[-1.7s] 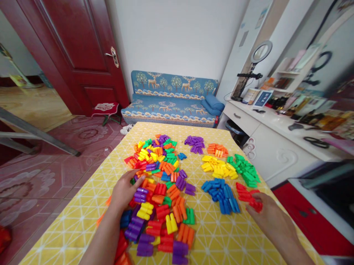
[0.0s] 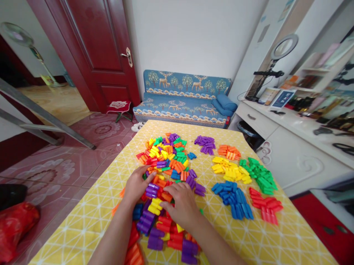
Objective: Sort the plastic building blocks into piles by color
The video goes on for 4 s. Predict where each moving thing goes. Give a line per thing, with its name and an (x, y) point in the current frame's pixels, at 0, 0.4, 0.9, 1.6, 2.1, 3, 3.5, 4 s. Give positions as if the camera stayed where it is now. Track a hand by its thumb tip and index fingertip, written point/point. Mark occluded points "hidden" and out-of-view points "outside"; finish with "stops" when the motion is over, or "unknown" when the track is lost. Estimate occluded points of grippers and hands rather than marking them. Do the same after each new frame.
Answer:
red plastic block: (176, 189) (179, 190) (170, 187) (178, 184) (210, 195) (286, 221) stops
right hand: (163, 201)/(163, 191) (173, 190)/(170, 187) (171, 189)/(168, 184) (177, 185)/(177, 183) unknown

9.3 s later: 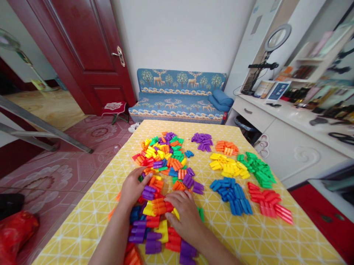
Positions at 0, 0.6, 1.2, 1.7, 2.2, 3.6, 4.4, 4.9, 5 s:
red plastic block: (169, 206) (167, 173) (166, 173) (163, 179) (221, 180) (282, 206) (273, 198) stops
right hand: (166, 215)/(163, 201) (172, 177)/(171, 166) (172, 181)/(171, 171) (163, 180)/(159, 174) (209, 175)/(204, 173) (273, 199)/(272, 195) (178, 185)/(174, 174) (174, 182)/(172, 174) (175, 182)/(172, 173)

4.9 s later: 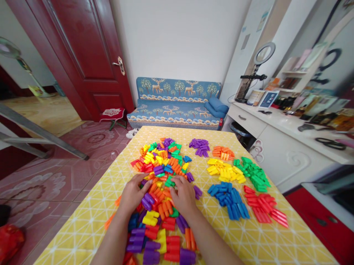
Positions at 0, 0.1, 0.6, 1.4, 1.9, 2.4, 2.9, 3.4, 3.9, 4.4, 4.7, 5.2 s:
green plastic block: (169, 182) (170, 182) (171, 184) (173, 181) (237, 157) (245, 160) stops
green plastic block: (199, 221) (199, 221) (199, 221) (199, 221) (199, 221) (199, 221) (199, 221) (198, 220) (180, 192) hidden hidden hidden
orange plastic block: hidden hidden hidden hidden (186, 201) (186, 201) (186, 201) (186, 201) (174, 193) (170, 190) (171, 186) (172, 185)
right hand: (172, 188)/(170, 180) (173, 187)/(170, 179) (174, 187)/(171, 183) (175, 184)/(175, 176) (238, 158)/(240, 154) (245, 160)/(246, 157) (225, 161)/(223, 159) (202, 229)/(195, 199) (182, 198)/(175, 184) (176, 197)/(166, 187) (173, 189)/(170, 189) (174, 189)/(171, 188)

